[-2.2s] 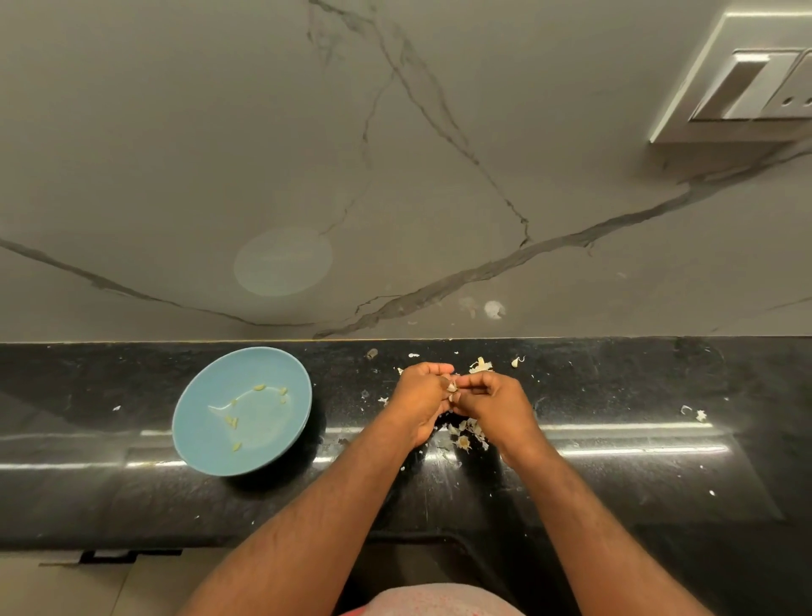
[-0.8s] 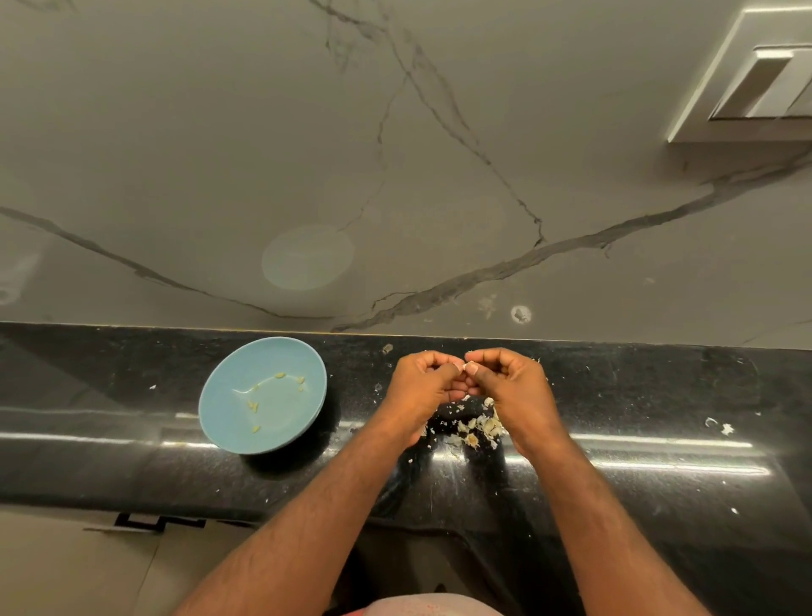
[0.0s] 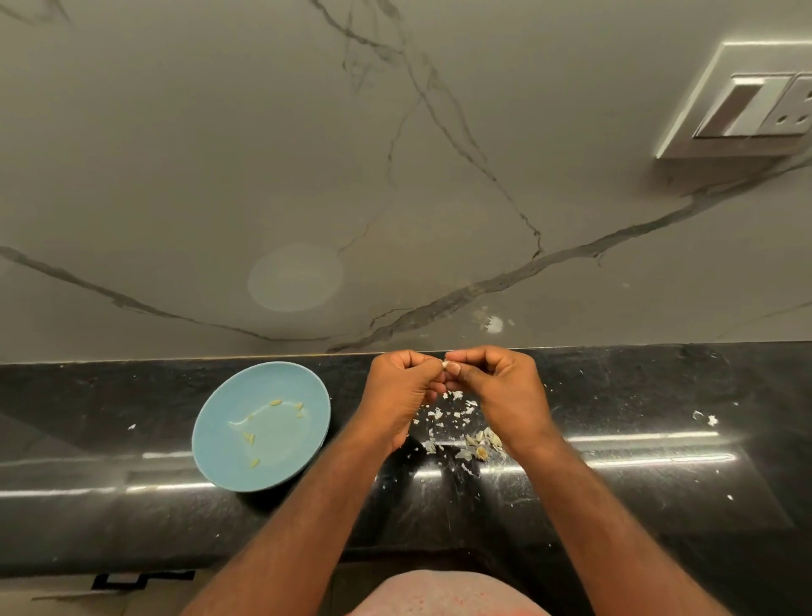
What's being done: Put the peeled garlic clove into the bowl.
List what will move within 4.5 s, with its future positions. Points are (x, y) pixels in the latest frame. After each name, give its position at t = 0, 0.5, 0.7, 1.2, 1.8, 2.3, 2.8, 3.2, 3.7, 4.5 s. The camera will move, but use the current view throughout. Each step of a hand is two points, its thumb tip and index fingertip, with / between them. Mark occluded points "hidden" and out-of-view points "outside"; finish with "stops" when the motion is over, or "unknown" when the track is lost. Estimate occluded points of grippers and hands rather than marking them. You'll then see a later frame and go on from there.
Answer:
small garlic clove: (445, 365) (449, 351) (447, 355) (460, 338) (455, 337) (450, 344) (452, 341) stops
left hand: (442, 373)/(444, 375) (443, 356)/(445, 356) (445, 359)/(448, 360) (427, 348)/(433, 354) (454, 344)/(457, 341) (442, 349)/(444, 354) (432, 349)/(437, 333) (440, 340)/(434, 345) (443, 343)/(439, 358) (433, 348)/(425, 346)
right hand: (450, 369)/(447, 358) (455, 355)/(447, 348) (451, 357)/(441, 349) (467, 340)/(451, 331) (462, 346)/(459, 334) (455, 350)/(449, 343) (458, 346)/(455, 335) stops

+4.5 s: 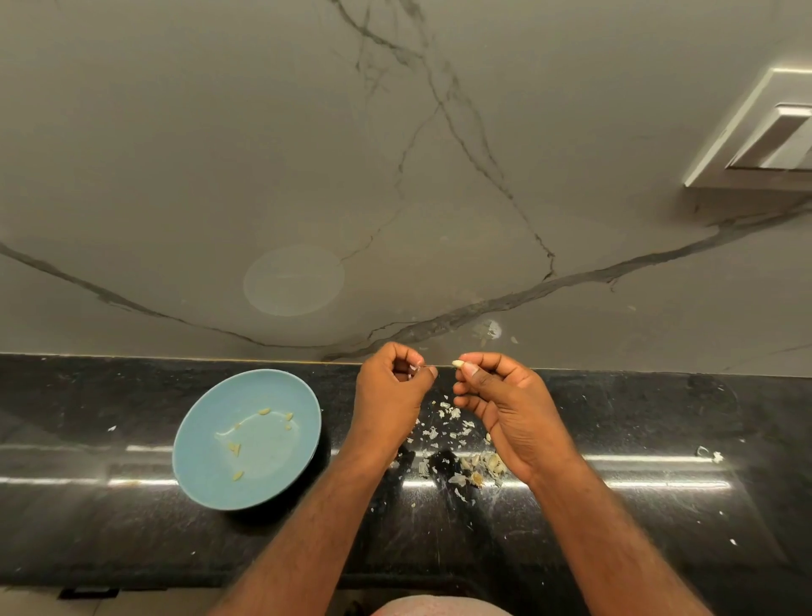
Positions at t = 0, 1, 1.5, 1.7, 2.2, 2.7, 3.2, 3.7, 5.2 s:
small garlic clove: (458, 363) (454, 365) (455, 365) (454, 366) (452, 364) (448, 367) (446, 363) (471, 347) (452, 358)
left hand: (434, 369)/(426, 367) (423, 361)/(435, 362) (447, 365)/(453, 369) (446, 365)/(450, 369) (448, 364)/(449, 363) (454, 370)/(446, 373) (445, 363)/(443, 366) (414, 354)/(427, 364) (446, 360)/(450, 362)
right hand: (464, 371)/(458, 360) (460, 373)/(456, 362) (461, 371)/(453, 360) (460, 371)/(451, 360) (455, 371)/(449, 355) (449, 372)/(446, 357) (447, 369)/(440, 354) (478, 352)/(464, 341) (460, 366)/(450, 351)

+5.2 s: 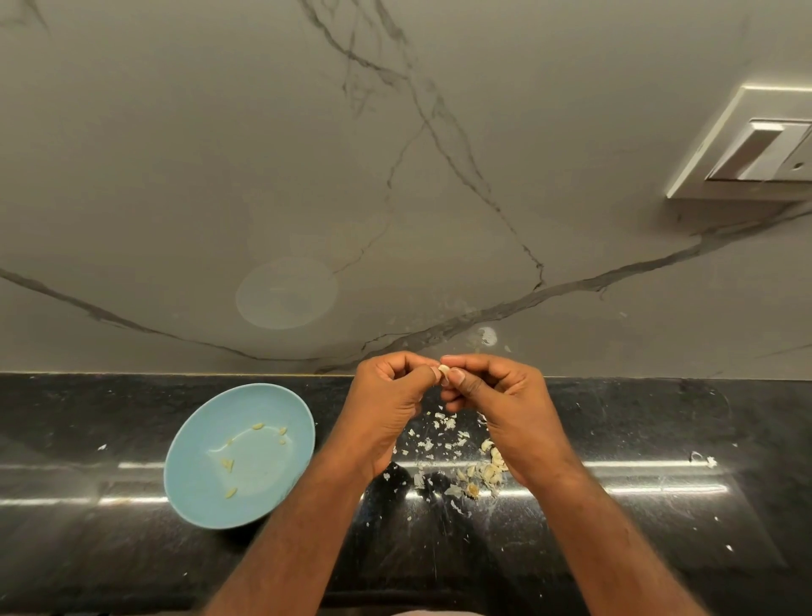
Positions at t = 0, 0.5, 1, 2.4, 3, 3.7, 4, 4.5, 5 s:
small garlic clove: (444, 370) (447, 370) (445, 372) (460, 357) (460, 368) (455, 372) (457, 367) (455, 374) (454, 367)
right hand: (452, 377)/(442, 362) (454, 377)/(444, 362) (452, 379)/(443, 363) (467, 365)/(461, 353) (462, 373)/(458, 367) (464, 373)/(455, 370) (465, 369)/(456, 364) (463, 374)/(456, 372) (460, 367)/(450, 363)

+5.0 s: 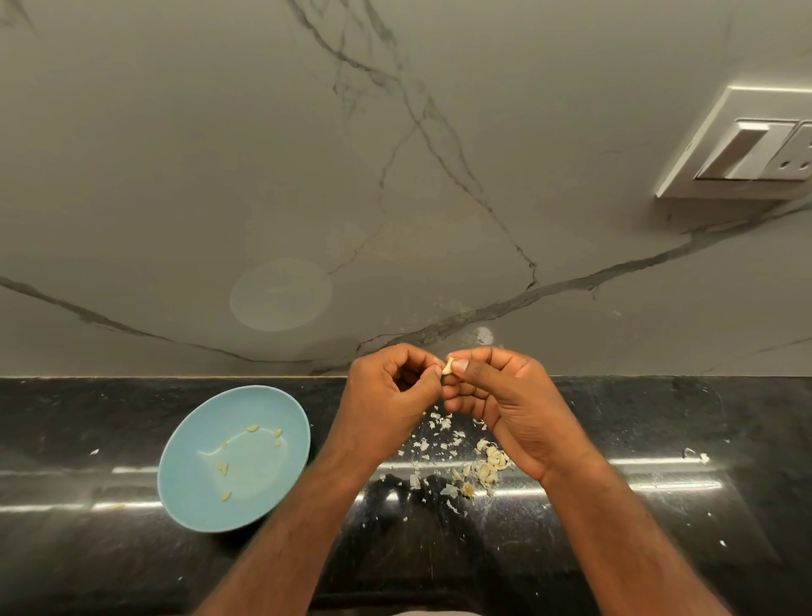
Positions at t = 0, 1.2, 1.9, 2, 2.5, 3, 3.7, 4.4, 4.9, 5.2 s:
small garlic clove: (448, 367) (441, 373) (440, 369) (445, 367) (435, 364) (439, 366) (440, 365) (445, 379) (430, 373) (426, 365)
left hand: (438, 370)/(444, 373) (433, 369)/(441, 362) (435, 367)/(439, 358) (441, 371)/(442, 357) (425, 365)/(438, 361) (431, 364)/(437, 366) (414, 360)/(419, 369) (425, 377)/(430, 388) (427, 359)/(429, 398) (421, 355)/(431, 390)
right hand: (454, 367)/(444, 363) (436, 371)/(437, 378) (438, 370)/(442, 378) (439, 370)/(443, 378) (473, 367)/(460, 373) (442, 378)/(437, 355) (446, 369)/(436, 369) (445, 381)/(446, 400) (438, 372)/(436, 387) (432, 371)/(423, 366)

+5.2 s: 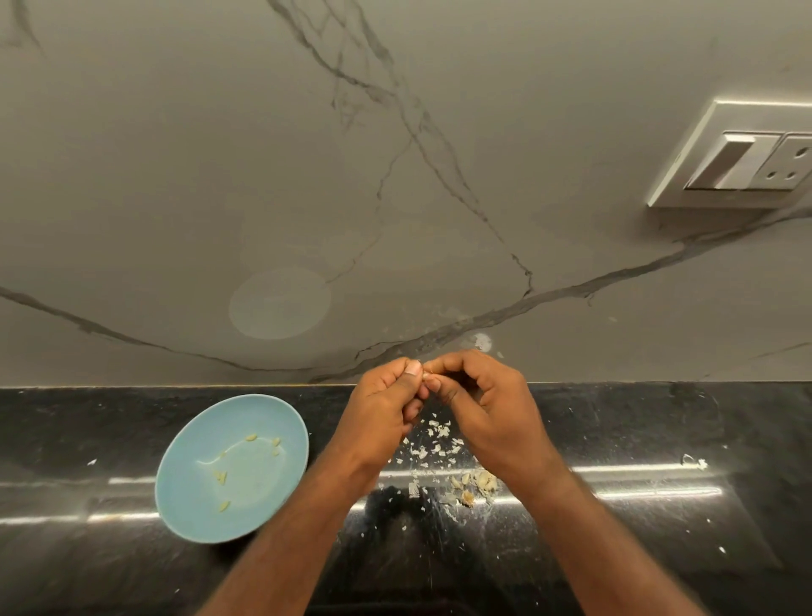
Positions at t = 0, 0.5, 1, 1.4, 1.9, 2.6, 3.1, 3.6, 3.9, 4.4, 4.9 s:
small garlic clove: (424, 373) (435, 368) (431, 367) (438, 373) (440, 378) (432, 376) (435, 386) (420, 373) (422, 369) (432, 361) (430, 359)
left hand: (418, 363)/(429, 398) (431, 367)/(437, 374) (424, 363)/(430, 360) (433, 377)/(437, 371) (442, 381)/(444, 386) (430, 383)/(435, 374) (435, 384)/(425, 398) (423, 371)/(419, 403) (414, 362)/(427, 393) (423, 359)/(433, 369) (429, 369)/(434, 353)
right hand: (430, 379)/(421, 374) (436, 377)/(436, 373) (465, 351)/(450, 370) (436, 370)/(435, 395) (443, 363)/(451, 394) (453, 362)/(455, 366) (438, 380)/(434, 396) (424, 373)/(421, 386) (427, 371)/(420, 374) (431, 365)/(428, 371) (436, 366)/(434, 366)

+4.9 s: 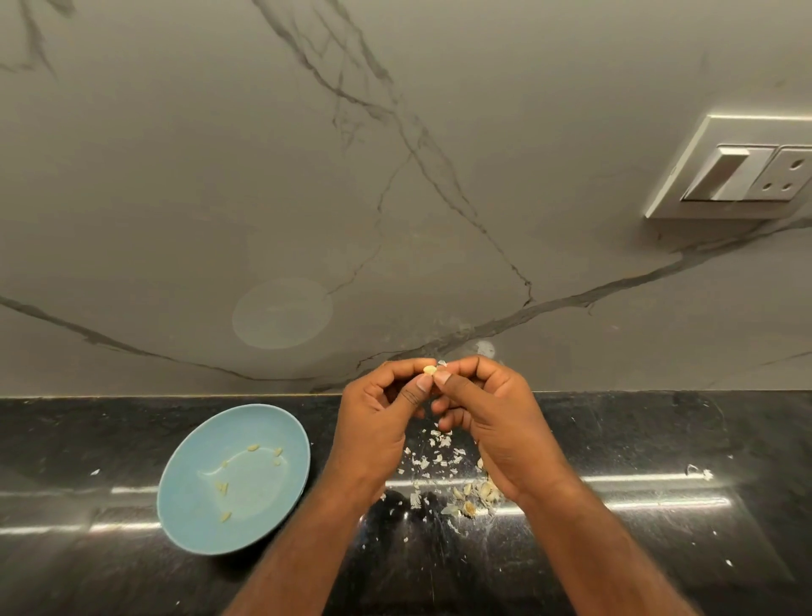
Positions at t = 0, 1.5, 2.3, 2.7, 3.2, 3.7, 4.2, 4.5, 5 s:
small garlic clove: (430, 370) (444, 372) (439, 370) (441, 370) (443, 375) (447, 376) (447, 382) (448, 393) (438, 387)
left hand: (429, 380)/(434, 364) (411, 374)/(419, 379) (440, 372)/(443, 374) (441, 374)/(443, 376) (438, 372)/(444, 370) (451, 380)/(429, 339) (444, 380)/(419, 335) (445, 393)/(449, 356) (432, 388)/(428, 353)
right hand: (436, 377)/(434, 377) (445, 381)/(447, 369) (442, 384)/(434, 362) (448, 381)/(434, 364) (447, 376)/(442, 371) (448, 374)/(444, 370) (444, 375)/(455, 355) (451, 349)/(435, 358) (461, 369)/(463, 335)

